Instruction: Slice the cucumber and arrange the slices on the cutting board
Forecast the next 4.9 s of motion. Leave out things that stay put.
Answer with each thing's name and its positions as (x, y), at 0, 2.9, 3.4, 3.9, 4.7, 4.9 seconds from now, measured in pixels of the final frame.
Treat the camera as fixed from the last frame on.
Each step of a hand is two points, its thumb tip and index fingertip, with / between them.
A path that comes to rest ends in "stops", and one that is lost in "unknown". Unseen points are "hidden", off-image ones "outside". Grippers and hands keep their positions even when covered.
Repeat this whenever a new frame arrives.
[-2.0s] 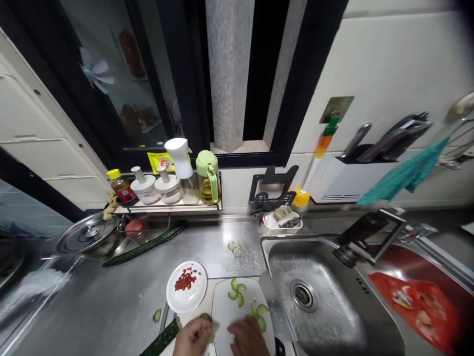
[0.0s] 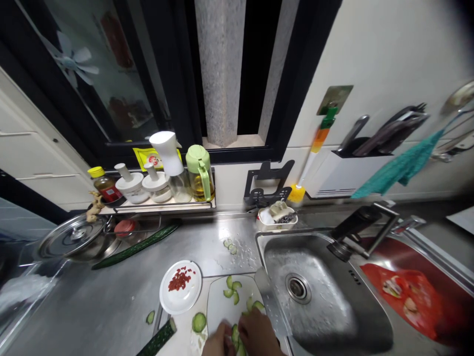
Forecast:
half-moon cucumber slice: hidden hidden (206, 325) (209, 324) (215, 318) (214, 317)
left hand: (228, 346)/(231, 336) (193, 325)/(195, 325) (206, 322)/(201, 331) (207, 309)/(209, 320) (209, 317)/(209, 320) (208, 318)/(208, 321)

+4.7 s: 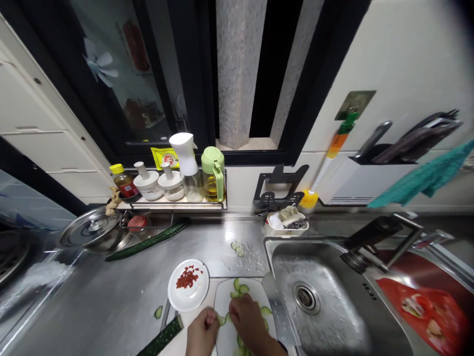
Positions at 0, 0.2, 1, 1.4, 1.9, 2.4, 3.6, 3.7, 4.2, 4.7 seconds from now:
left hand: (216, 319)/(216, 322) (214, 319)/(214, 322) (213, 317)/(214, 318) (202, 319)/(203, 319) (198, 323)/(202, 319) (199, 324)/(202, 322) (220, 313)/(219, 326) (222, 316)/(220, 323) (223, 312)/(221, 312) (217, 307)/(220, 311)
right hand: (235, 313)/(231, 314) (232, 310)/(229, 312) (229, 308)/(228, 308) (236, 310)/(234, 315) (239, 339)/(237, 340) (240, 344)/(236, 341) (227, 329)/(225, 331) (228, 330)/(226, 332) (231, 328)/(231, 334) (235, 325)/(230, 327)

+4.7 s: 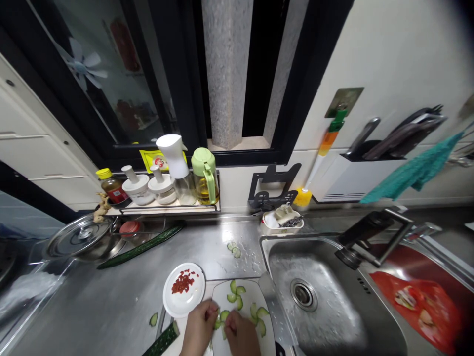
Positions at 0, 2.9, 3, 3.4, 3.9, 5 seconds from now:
left hand: (214, 311)/(216, 315) (207, 319)/(211, 318) (214, 323)/(218, 325) (218, 323)/(220, 325) (217, 321)/(219, 325) (186, 304)/(187, 304)

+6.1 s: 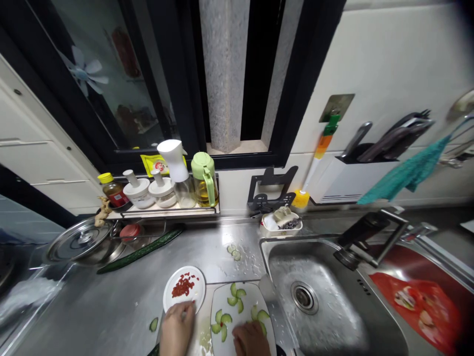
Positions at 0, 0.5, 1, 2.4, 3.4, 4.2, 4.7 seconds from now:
left hand: (192, 303)/(194, 305) (231, 300)/(236, 306) (233, 297)/(238, 307) (184, 296)/(187, 299) (247, 323)/(252, 329) (251, 325)/(256, 330) (250, 325)/(252, 328)
right hand: (241, 338)/(234, 337) (248, 315)/(238, 306) (247, 311)/(237, 298) (245, 326)/(237, 316) unknown

